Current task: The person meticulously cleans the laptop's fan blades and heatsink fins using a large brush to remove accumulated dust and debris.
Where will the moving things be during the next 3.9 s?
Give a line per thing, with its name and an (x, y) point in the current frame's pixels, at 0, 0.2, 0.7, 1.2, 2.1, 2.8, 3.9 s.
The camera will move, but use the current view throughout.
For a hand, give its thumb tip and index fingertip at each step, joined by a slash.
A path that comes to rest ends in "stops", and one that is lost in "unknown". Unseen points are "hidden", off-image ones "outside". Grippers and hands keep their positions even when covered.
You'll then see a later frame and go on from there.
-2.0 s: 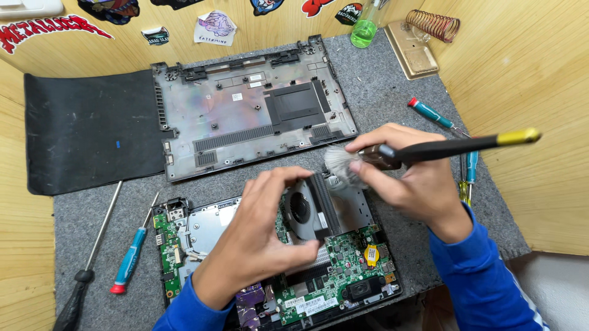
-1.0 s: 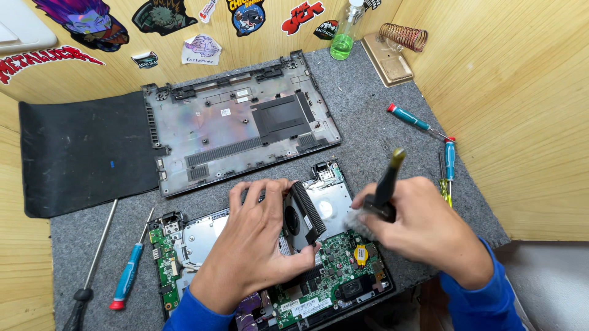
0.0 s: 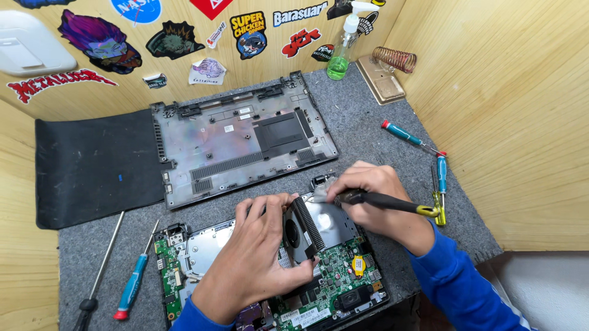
large paintbrush with black, yellow-tipped handle: (363, 198) (345, 196) (369, 185) (347, 206) (324, 184) (352, 164) (379, 179)
right hand: (344, 199)/(329, 203) (338, 199)/(326, 186) (349, 168)/(332, 167) (345, 196)/(336, 199) (324, 175)/(335, 171) (335, 179)/(337, 167) (357, 169)/(353, 168)

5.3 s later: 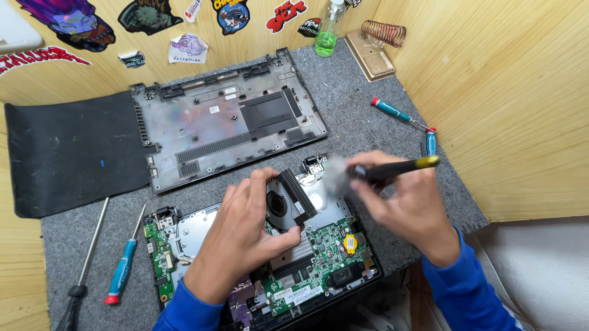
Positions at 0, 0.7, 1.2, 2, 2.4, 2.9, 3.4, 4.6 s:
large paintbrush with black, yellow-tipped handle: (375, 172) (383, 275) (426, 206) (378, 183) (394, 158) (425, 163) (423, 164) (362, 182)
silver and black laptop cooling fan: (286, 200) (286, 193) (290, 197) (294, 202) (310, 225) (319, 204) stops
left hand: (298, 229)/(280, 181) (299, 221)/(279, 164) (303, 225)/(283, 169) (305, 232)/(292, 172) (323, 257)/(313, 198) (330, 236)/(314, 178) (341, 238)/(315, 168) (275, 176)/(293, 172)
right hand: (355, 183)/(349, 166) (348, 283)/(342, 268) (403, 203)/(406, 189) (349, 185)/(350, 174) (363, 169)/(362, 159) (382, 162)/(385, 152) (382, 163)/(385, 153) (350, 202)/(338, 178)

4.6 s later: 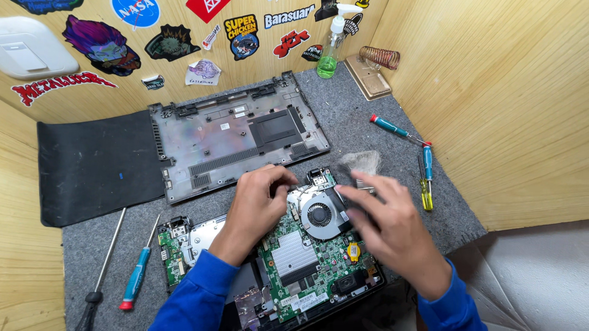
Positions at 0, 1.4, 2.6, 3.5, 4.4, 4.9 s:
large paintbrush with black, yellow-tipped handle: (367, 195) (367, 195) (367, 195) (367, 195) (340, 187) (384, 164)
left hand: (281, 188)/(297, 185) (304, 220)/(302, 188) (306, 224)/(301, 192) (312, 222)/(303, 179) (316, 230)/(311, 181) (318, 223)/(312, 174)
right hand: (351, 212)/(339, 189) (321, 242)/(311, 198) (331, 227)/(317, 199) (392, 214)/(361, 202) (338, 189)/(341, 182) (377, 166)/(379, 158)

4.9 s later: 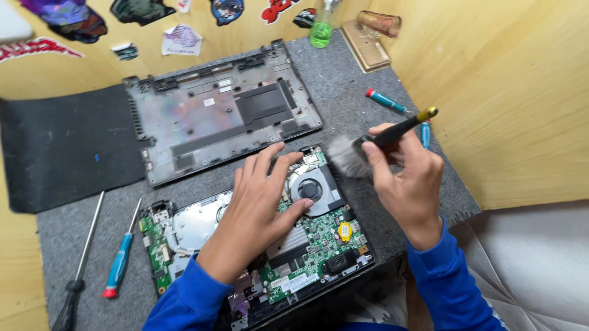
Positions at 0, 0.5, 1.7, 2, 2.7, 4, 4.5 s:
large paintbrush with black, yellow-tipped handle: (379, 142) (372, 182) (419, 160) (417, 165) (348, 138) (383, 180) (309, 239)
silver and black laptop cooling fan: (315, 190) (324, 190) (315, 181) (303, 184) (267, 201) (239, 191) (236, 196)
left hand: (308, 205)/(301, 153) (332, 216)/(319, 173) (321, 213)/(312, 154) (306, 213)/(291, 154) (268, 237)/(256, 188) (250, 221)/(227, 171) (242, 226)/(227, 190)
right hand: (370, 143)/(374, 134) (365, 204)/(364, 180) (384, 163)/(412, 154) (381, 171)/(408, 159) (326, 158)/(334, 134) (372, 157)/(351, 163) (287, 229)/(283, 225)

